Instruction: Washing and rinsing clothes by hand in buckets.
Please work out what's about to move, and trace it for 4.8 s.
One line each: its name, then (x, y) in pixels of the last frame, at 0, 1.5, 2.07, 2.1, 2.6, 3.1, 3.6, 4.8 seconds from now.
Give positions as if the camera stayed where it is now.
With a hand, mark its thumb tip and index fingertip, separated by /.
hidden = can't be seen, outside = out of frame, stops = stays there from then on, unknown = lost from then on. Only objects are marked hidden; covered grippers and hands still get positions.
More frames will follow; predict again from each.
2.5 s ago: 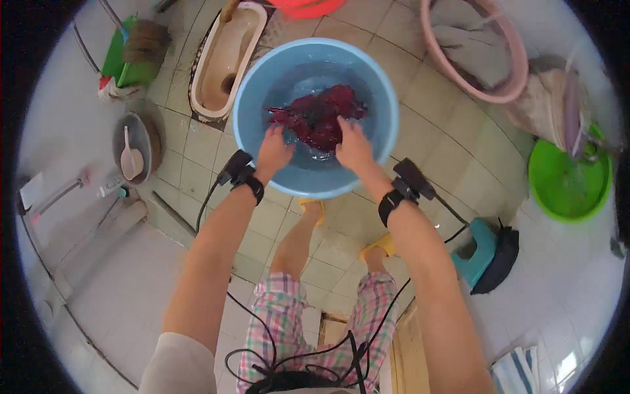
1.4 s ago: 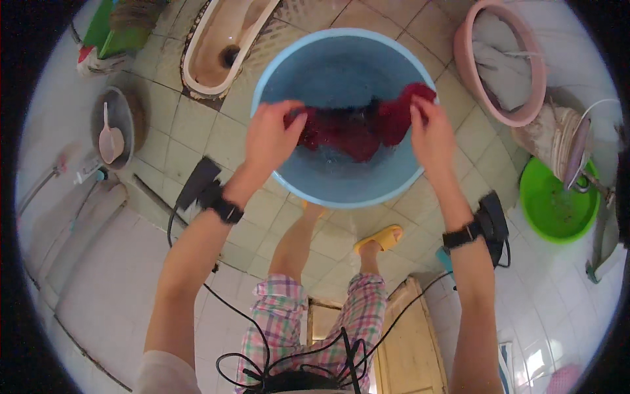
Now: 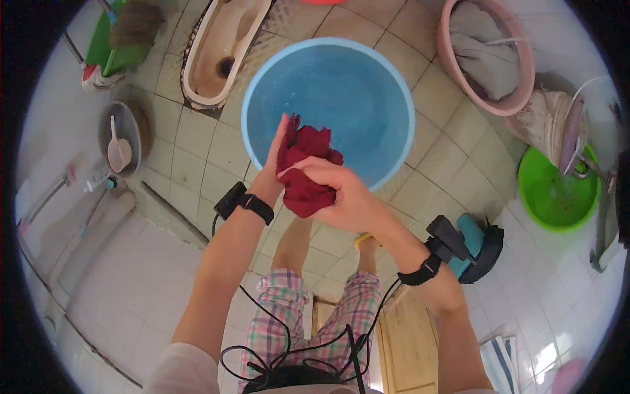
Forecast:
dark red cloth: (308, 172) (487, 239) (491, 262) stops
light blue bucket: (328, 116) (328, 116) (328, 116) (328, 116) (328, 116) (328, 116) (328, 116) (338, 78)
left hand: (283, 120)/(311, 126) (321, 167)/(317, 170) (284, 155)/(285, 160) (287, 147)/(288, 154) (255, 109)/(259, 116) (301, 44)/(315, 48) (268, 172)/(261, 161) (285, 7)/(263, 2)
right hand: (305, 206)/(294, 187) (515, 269)/(519, 265) (463, 302)/(462, 299) (461, 301)/(460, 298) (429, 250)/(429, 243) (411, 226)/(409, 218) (378, 202)/(379, 189) (381, 164)/(382, 166)

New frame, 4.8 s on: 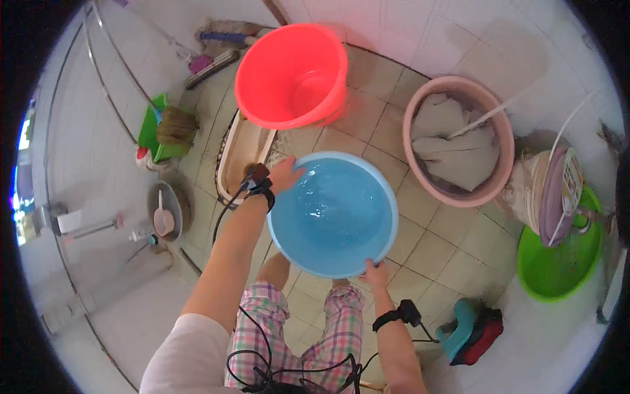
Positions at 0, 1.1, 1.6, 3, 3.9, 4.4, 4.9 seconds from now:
light blue bucket: (333, 215) (363, 238) (360, 169) (320, 70) (302, 61) (339, 73) (479, 170)
left hand: (304, 171)/(294, 163) (358, 138)/(343, 132) (337, 286)/(351, 239) (245, 129)/(293, 134) (238, 35)/(289, 39) (274, 123)/(319, 126) (509, 228)/(511, 181)
right hand: (367, 260)/(371, 261) (392, 347)/(390, 341) (424, 277)/(422, 276) (360, 2)/(364, 21) outside (375, 0)/(391, 25) (567, 253)/(553, 252)

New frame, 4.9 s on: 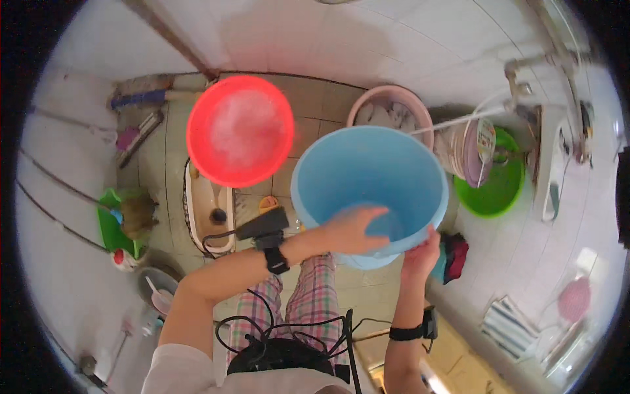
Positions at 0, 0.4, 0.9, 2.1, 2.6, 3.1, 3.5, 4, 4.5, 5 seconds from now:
light blue bucket: (369, 195) (434, 194) (471, 177) (472, 180) (465, 197) (460, 171) (448, 156) (450, 142) (434, 133) (418, 159)
left hand: (382, 240)/(384, 210) (413, 148)/(404, 142) (449, 89)/(450, 95) (449, 110)/(436, 119) (417, 117)/(406, 115) (402, 86)/(382, 87) (421, 121)/(406, 124) (425, 136)/(403, 140) (409, 136)/(379, 142) (379, 174)/(358, 182)
right hand: (434, 226)/(425, 227) (474, 231)/(462, 234) (502, 230)/(497, 236) (506, 228)/(502, 237) (509, 241)/(503, 244) (502, 204)/(489, 203) (487, 144)/(481, 141) (433, 85)/(423, 84) (454, 97)/(444, 102) (557, 68)/(543, 57)

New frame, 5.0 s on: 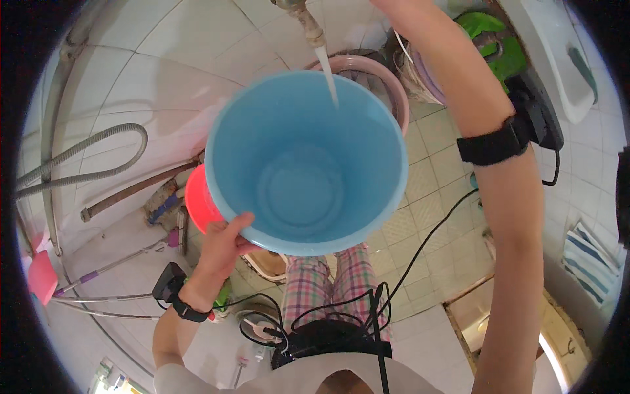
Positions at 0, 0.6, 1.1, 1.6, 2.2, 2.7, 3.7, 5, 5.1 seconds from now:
light blue bucket: (306, 163) (319, 177) (270, 202) (255, 215) (183, 318) (178, 290) (171, 274) (162, 267) (161, 267)
left hand: (247, 213)/(254, 215) (274, 221)/(278, 222) (259, 237)/(264, 231) (229, 269)/(238, 265) (228, 343)/(230, 338) (209, 323)/(215, 319) (159, 273)/(162, 272) (145, 241)/(148, 245) (145, 241)/(148, 245)
right hand: outside outside (234, 29)/outside (364, 154)/(372, 127) (209, 260)/(187, 233) (222, 244)/(212, 216) (247, 237)/(253, 238) (247, 242)/(249, 244) (246, 242)/(248, 244)

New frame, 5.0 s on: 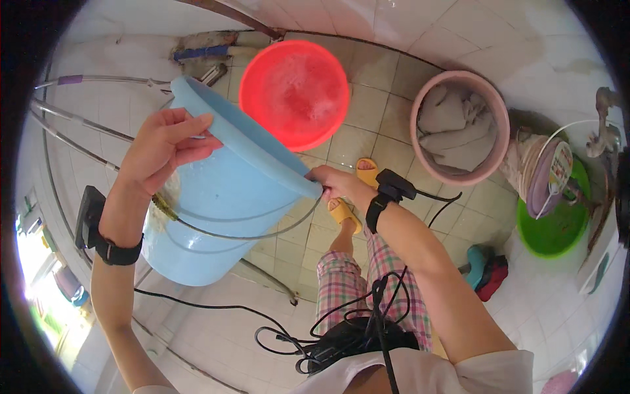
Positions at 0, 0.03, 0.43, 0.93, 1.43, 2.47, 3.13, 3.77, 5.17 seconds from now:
light blue bucket: (226, 185) (227, 185) (230, 185) (230, 186) (232, 188) (462, 192) (489, 210) (531, 222) (531, 222)
pink basin: (459, 128) (459, 128) (459, 128) (459, 128) (459, 128) (459, 128) (459, 128) (465, 131) (492, 144)
left hand: (207, 114)/(204, 123) (207, 114)/(205, 122) (213, 112)/(207, 121) (215, 114)/(210, 122) (219, 114)/(217, 120) (431, 210)/(424, 199) (373, 135)/(370, 135) (400, 109)/(386, 94) (457, 138)/(462, 101)
right hand: (305, 181)/(307, 186) (304, 181)/(306, 186) (305, 181)/(303, 188) (306, 184)/(305, 189) (308, 185)/(308, 191) (454, 241)/(452, 235) (460, 234)/(460, 234) (453, 236)/(449, 231) (495, 178)/(512, 169)

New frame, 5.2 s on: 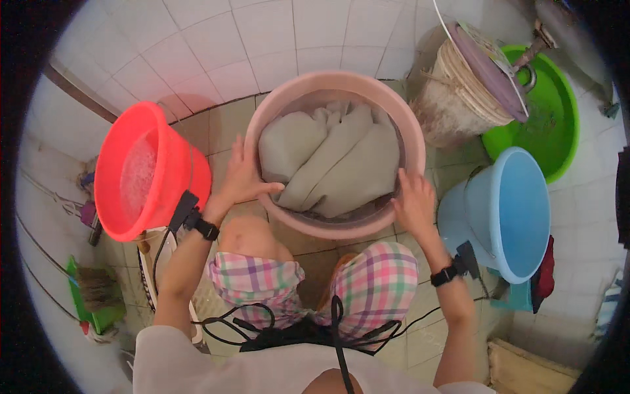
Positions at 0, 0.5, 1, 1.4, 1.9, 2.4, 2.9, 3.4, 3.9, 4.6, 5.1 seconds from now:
pink basin: (335, 155) (317, 153) stops
grey garment: (331, 160) (320, 146) (321, 157) (318, 162) (312, 166) (308, 188) (324, 187) stops
left hand: (279, 182)/(256, 134) (291, 201)/(304, 149) (280, 198)/(278, 176) (301, 192)/(296, 186) (280, 154)/(310, 125) (282, 197)/(302, 184) (299, 201)/(313, 182) (289, 168)/(295, 164) (313, 157)/(304, 157) (257, 188)/(254, 181) (278, 167)/(274, 167)
right hand: (393, 202)/(405, 169) (346, 196)/(334, 165) (342, 198)/(345, 187) (355, 191)/(357, 189) (339, 166)/(336, 150) (351, 196)/(341, 187) (365, 187)/(364, 183) (362, 130)/(357, 126) (352, 184)/(344, 170) (374, 170)/(357, 164) (365, 163)/(352, 154)

